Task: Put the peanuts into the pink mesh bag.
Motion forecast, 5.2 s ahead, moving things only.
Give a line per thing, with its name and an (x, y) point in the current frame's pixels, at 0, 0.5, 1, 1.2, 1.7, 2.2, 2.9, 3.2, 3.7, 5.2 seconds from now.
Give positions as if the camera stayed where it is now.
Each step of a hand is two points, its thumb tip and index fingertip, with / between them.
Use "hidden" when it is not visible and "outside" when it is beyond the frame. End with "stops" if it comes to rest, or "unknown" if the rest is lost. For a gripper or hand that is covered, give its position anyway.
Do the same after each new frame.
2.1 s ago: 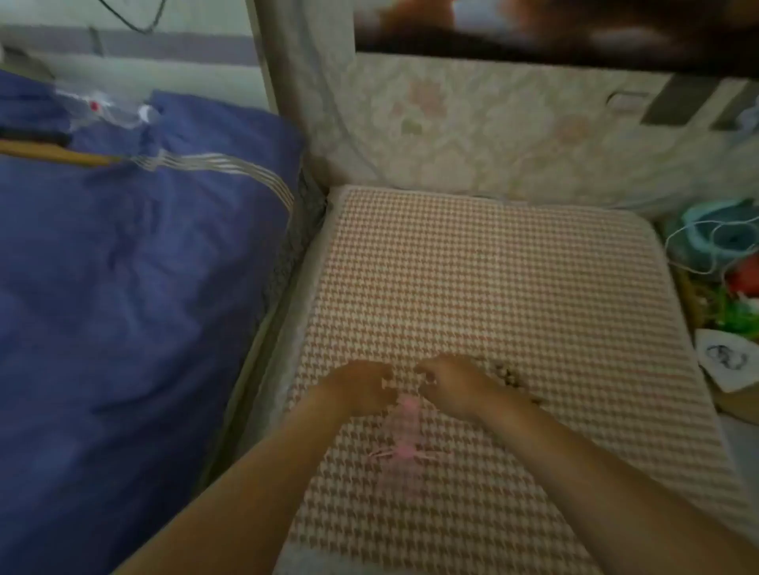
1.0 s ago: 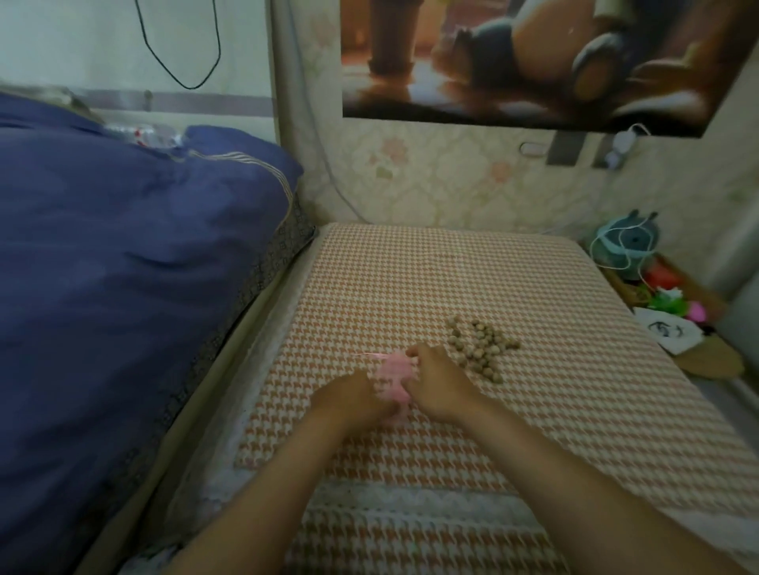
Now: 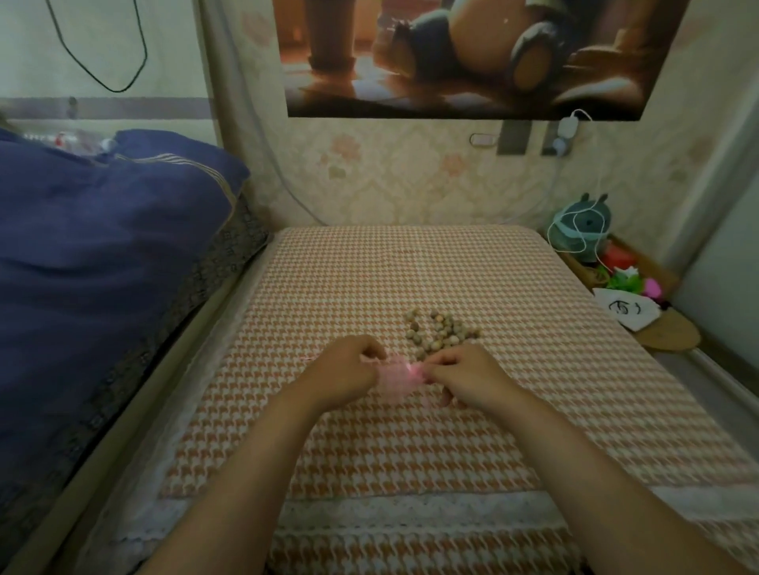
pink mesh drawstring bag: (400, 377) (375, 361) (373, 352) (378, 361) (385, 373) (392, 372) (387, 400) (387, 397) (385, 372) (393, 383)
left hand: (373, 372)/(384, 357) (343, 341)/(347, 328) (342, 329)/(358, 319) (380, 329)/(376, 339) (367, 346)/(373, 350) (368, 341)/(381, 343) (384, 369)/(379, 374) (388, 366)/(380, 370) (380, 332)/(358, 366) (384, 350)/(389, 360)
right hand: (417, 366)/(417, 377) (391, 347)/(393, 366) (386, 336)/(388, 354) (379, 332)/(376, 355) (374, 347)/(373, 345) (404, 345)/(386, 352) (389, 378)/(394, 372) (394, 375)/(396, 368) (453, 325)/(441, 317) (399, 367)/(398, 370)

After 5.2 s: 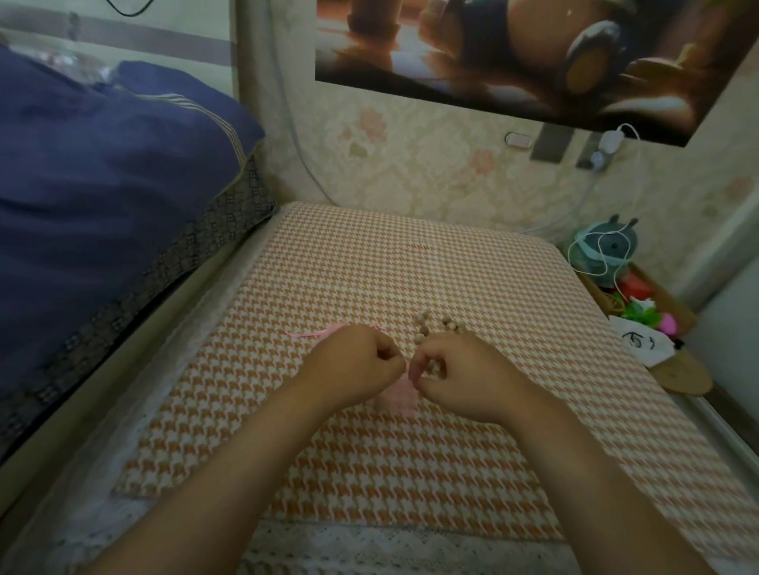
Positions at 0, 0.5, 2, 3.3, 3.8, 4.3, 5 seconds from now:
pink mesh drawstring bag: (400, 392) (405, 384) (425, 379) (450, 389) (450, 380) (449, 381) (455, 390)
left hand: (398, 356)/(401, 368) (395, 358)/(409, 354) (404, 325)/(417, 323) (458, 355)/(458, 351) (422, 353)/(441, 345) (429, 339)/(433, 333) (467, 360)/(468, 354)
right hand: (412, 378)/(411, 381) (460, 373)/(455, 368) (447, 363)/(439, 361) (468, 367)/(458, 364) (472, 365)/(463, 362) (468, 369)/(457, 365) (469, 367)/(458, 367)

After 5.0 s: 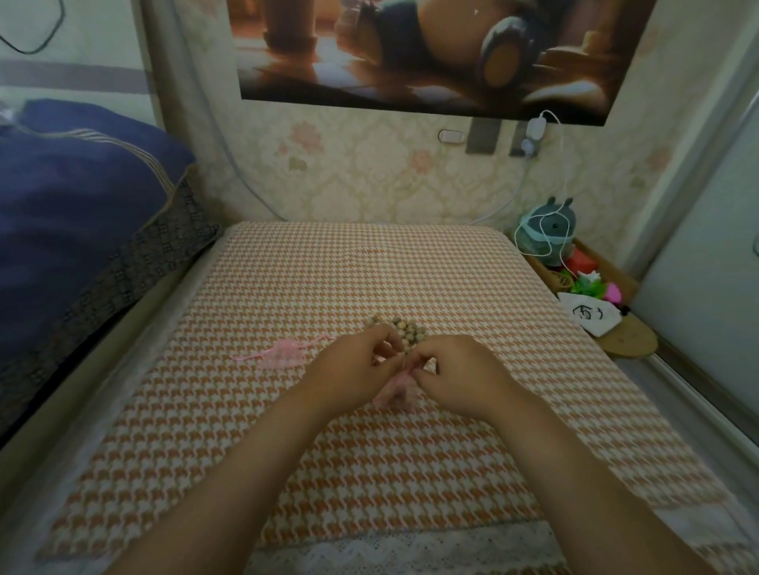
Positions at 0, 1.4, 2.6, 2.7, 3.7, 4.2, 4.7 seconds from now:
pink mesh drawstring bag: (398, 390) (361, 377) (354, 378) (353, 377) (343, 373) stops
left hand: (404, 358)/(405, 352) (350, 361)/(368, 352) (340, 360)/(357, 348) (340, 359)/(358, 346) (330, 352)/(348, 345) (337, 349)/(348, 340) (339, 354)/(357, 347)
right hand: (409, 365)/(400, 366) (355, 335)/(363, 331) (396, 364)/(392, 369) (390, 351)/(392, 346) (380, 345)/(357, 340) (379, 371)/(376, 365) (345, 345)/(343, 336)

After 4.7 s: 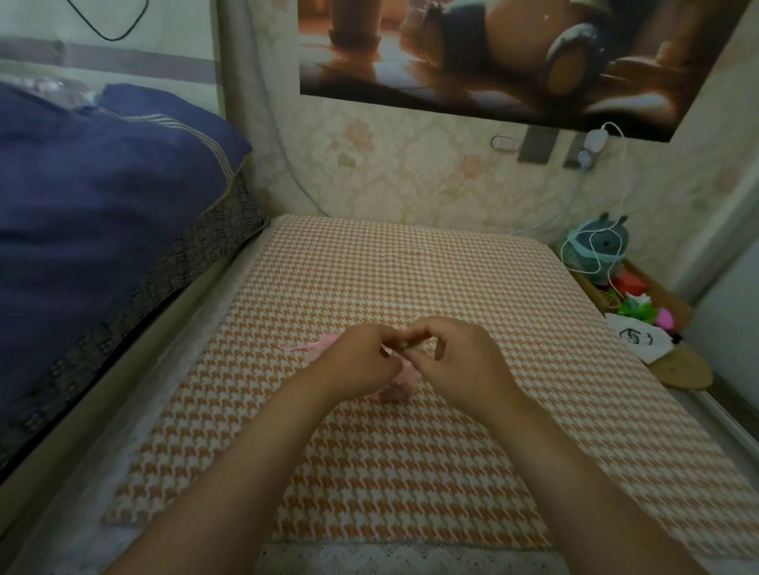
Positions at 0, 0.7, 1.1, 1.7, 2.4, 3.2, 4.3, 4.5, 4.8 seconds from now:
pink mesh drawstring bag: (400, 378) (401, 377) (404, 382) (400, 385) (438, 370) (449, 375) stops
left hand: (394, 355)/(412, 349) (391, 355)/(410, 347) (397, 361)/(416, 350) (399, 353)/(416, 350) (390, 326)/(402, 327) (414, 352)/(421, 352) (416, 336)/(427, 325) (420, 342)/(430, 335) (427, 358)/(431, 356)
right hand: (404, 347)/(402, 337) (439, 361)/(433, 350) (436, 359)/(434, 361) (400, 351)/(398, 342) (452, 362)/(445, 361) (466, 361)/(455, 359) (464, 357)/(455, 358) stops

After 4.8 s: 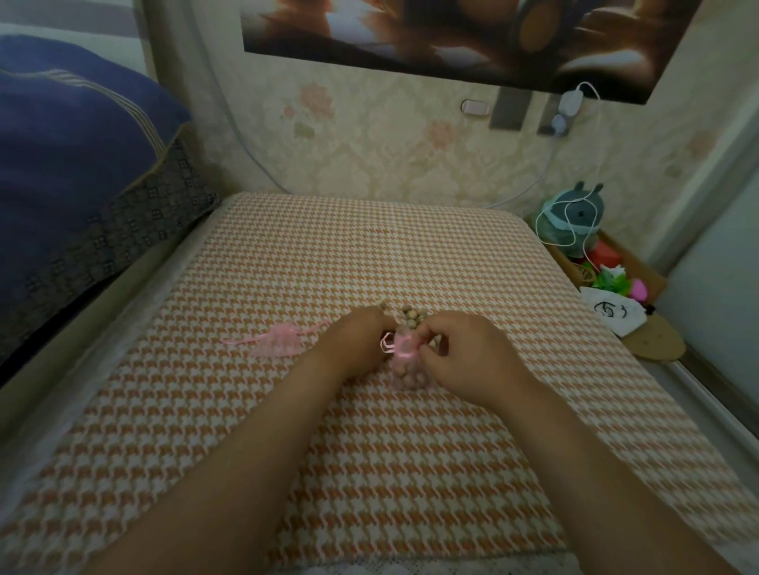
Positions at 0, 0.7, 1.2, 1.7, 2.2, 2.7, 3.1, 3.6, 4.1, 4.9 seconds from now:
pink mesh drawstring bag: (408, 362) (411, 372) (411, 369) (355, 357) (345, 361) (338, 370) (332, 352) (335, 347) (345, 374) (347, 375)
left hand: (390, 345)/(395, 343) (417, 336)/(416, 330) (402, 333)/(405, 346) (345, 327)/(358, 335) (333, 341)/(346, 328) (331, 350)/(346, 342) (312, 329)/(330, 322) (327, 337)/(334, 329) (335, 360)/(350, 349) (342, 344)/(356, 338)
right hand: (421, 346)/(416, 350) (424, 353)/(418, 353) (415, 351)/(415, 351) (424, 353)/(410, 342) (397, 332)/(387, 321) (329, 337)/(328, 331) (362, 323)/(351, 310) (360, 333)/(349, 332) (362, 317)/(361, 308) (376, 362)/(358, 362)

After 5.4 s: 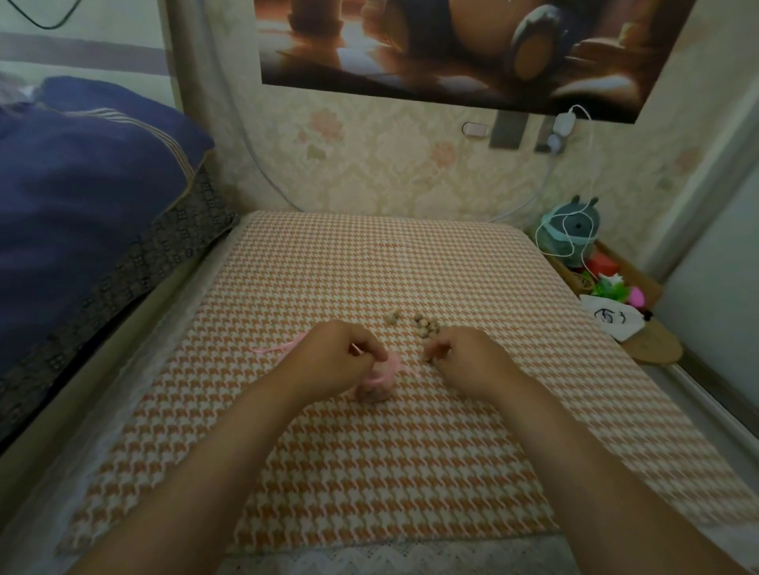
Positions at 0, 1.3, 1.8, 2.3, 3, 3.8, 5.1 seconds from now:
left hand: (366, 356)/(386, 360) (364, 358)/(380, 353) (364, 348)/(376, 339) (370, 351)/(383, 344) (367, 349)/(385, 349) (387, 384)/(381, 337) (366, 355)/(385, 348)
right hand: (437, 354)/(421, 353) (370, 352)/(364, 340) (436, 337)/(423, 325) (422, 353)/(412, 349) (373, 347)/(368, 338) (381, 362)/(371, 356) (429, 352)/(431, 351)

